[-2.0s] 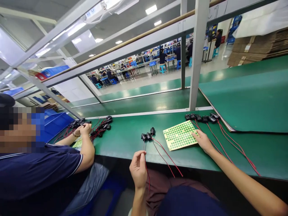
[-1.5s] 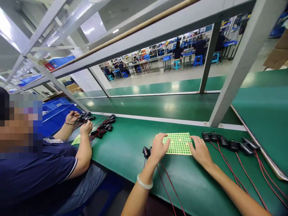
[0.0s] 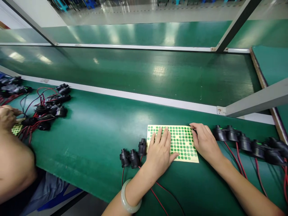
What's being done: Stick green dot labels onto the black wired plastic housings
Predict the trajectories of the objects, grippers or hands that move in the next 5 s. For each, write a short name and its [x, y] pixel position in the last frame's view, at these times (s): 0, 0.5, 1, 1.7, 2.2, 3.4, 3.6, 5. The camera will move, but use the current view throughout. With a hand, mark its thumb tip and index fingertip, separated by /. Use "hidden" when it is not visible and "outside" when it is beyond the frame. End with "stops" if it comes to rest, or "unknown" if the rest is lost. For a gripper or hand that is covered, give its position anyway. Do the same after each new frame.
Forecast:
yellow sheet of green dot labels: [173, 143] [173, 144] [168, 140] [170, 144] [182, 164] [179, 152] [178, 141] [168, 135]
left hand: [180, 153]/[172, 132] [180, 153]/[171, 132] [165, 147]/[166, 138] [180, 153]/[172, 141] [182, 167]/[185, 149] [179, 155]/[171, 135] [177, 151]/[171, 135] [191, 171]/[185, 145]
right hand: [193, 131]/[188, 126] [193, 131]/[189, 125] [189, 136]/[189, 133] [186, 138]/[185, 129] [188, 141]/[185, 136] [189, 133]/[185, 126] [197, 132]/[189, 122] [192, 132]/[190, 130]

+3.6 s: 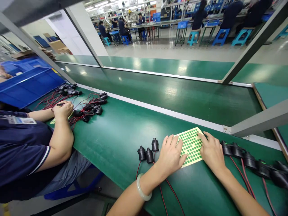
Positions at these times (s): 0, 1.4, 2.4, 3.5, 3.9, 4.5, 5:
yellow sheet of green dot labels: [187, 148] [178, 142] stops
green dot label: hidden hidden hidden hidden hidden [191, 153] [196, 158]
left hand: [186, 154]/[182, 140] [198, 175]/[194, 152] [197, 175]/[193, 152] [197, 175]/[193, 153] [197, 176]/[194, 152] [190, 157]/[192, 161] [194, 160]/[198, 164]
right hand: [205, 144]/[198, 135] [200, 142]/[199, 140] [199, 141]/[196, 136] [199, 141]/[194, 137] [199, 140]/[197, 136] [193, 153]/[190, 147] [198, 158]/[196, 162]

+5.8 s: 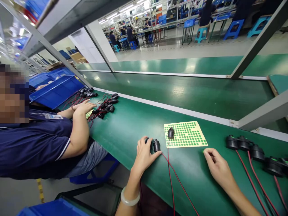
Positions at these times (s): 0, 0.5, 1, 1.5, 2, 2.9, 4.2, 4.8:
black wired plastic housing: [156, 146] [149, 149] [190, 145] [183, 142] [183, 142] stops
green dot label: hidden hidden hidden [191, 146] [187, 144] [185, 140] hidden [182, 144]
left hand: [159, 151]/[154, 141] [151, 154]/[155, 141] [196, 149]/[198, 136] [185, 144]/[185, 138] [184, 142]/[185, 137] [182, 141]/[183, 133] [181, 142]/[183, 136] [185, 145]/[183, 136]
right hand: [205, 153]/[204, 155] [206, 150]/[204, 152] [224, 150]/[221, 160] [192, 145]/[192, 151] [189, 144]/[190, 149] [186, 143]/[187, 147] [187, 145]/[181, 143] [184, 146]/[185, 139]

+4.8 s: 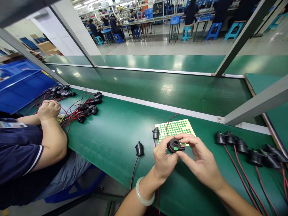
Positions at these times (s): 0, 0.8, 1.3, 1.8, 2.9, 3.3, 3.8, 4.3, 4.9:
black wired plastic housing: [174, 146] [178, 144] [178, 145] [178, 145] [178, 145] [179, 145] [176, 141] [162, 133] [167, 135]
green dot label: [176, 149] [181, 148] [182, 148] [182, 149] [183, 151] [184, 152] [191, 148] hidden hidden
left hand: [179, 148]/[176, 138] [181, 150]/[179, 136] [181, 151]/[178, 137] [182, 150]/[178, 137] [180, 150]/[179, 137] [180, 150]/[179, 138] [181, 146]/[176, 134] [168, 136]/[161, 127] [173, 139]/[166, 129]
right hand: [179, 151]/[179, 144] [184, 149]/[182, 143] [182, 149]/[181, 142] [184, 149]/[182, 141] [189, 152]/[186, 153] [189, 153]/[186, 155] [196, 148]/[195, 150] [197, 99]/[199, 102] [192, 130]/[189, 129]

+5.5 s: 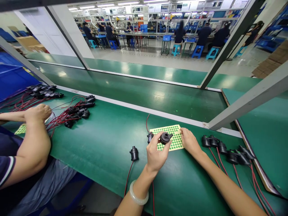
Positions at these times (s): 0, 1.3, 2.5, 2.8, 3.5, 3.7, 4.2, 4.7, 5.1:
yellow sheet of green dot labels: [167, 138] [167, 139] [168, 139] [168, 139] [169, 139] [169, 139] [168, 131] [153, 124] [155, 125]
right hand: [183, 136]/[179, 132] [180, 133]/[179, 130] [181, 134]/[182, 134] [180, 133]/[181, 135] [178, 133]/[182, 135] [184, 133]/[185, 136] [180, 138]/[179, 142] [169, 118]/[168, 121] [162, 125]/[161, 123]

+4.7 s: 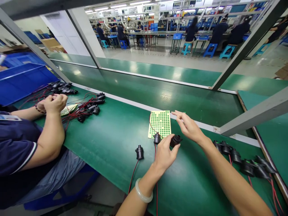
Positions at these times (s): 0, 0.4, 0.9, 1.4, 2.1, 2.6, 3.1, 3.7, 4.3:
yellow sheet of green dot labels: [160, 124] [162, 126] [175, 144] [170, 133] [182, 149] [181, 154] [177, 152] stops
black wired plastic housing: [176, 141] [173, 139] [147, 129] [143, 127] [158, 128] [161, 131] [172, 130] [174, 132] [186, 148]
green dot label: hidden hidden hidden hidden hidden hidden hidden [216, 136] [199, 150]
left hand: [177, 145]/[176, 136] [175, 143]/[174, 135] [152, 129]/[145, 124] [148, 128]/[141, 124] [159, 132]/[158, 125] [164, 133]/[161, 126] [178, 131]/[172, 126] [180, 137]/[173, 128] [189, 157]/[188, 139]
right hand: [176, 120]/[176, 122] [169, 126]/[168, 124] [179, 147]/[177, 148] [162, 128]/[160, 129] [181, 145]/[184, 132] [179, 154]/[184, 140] [193, 149]/[193, 140] [222, 140]/[214, 136] [203, 153]/[203, 162]

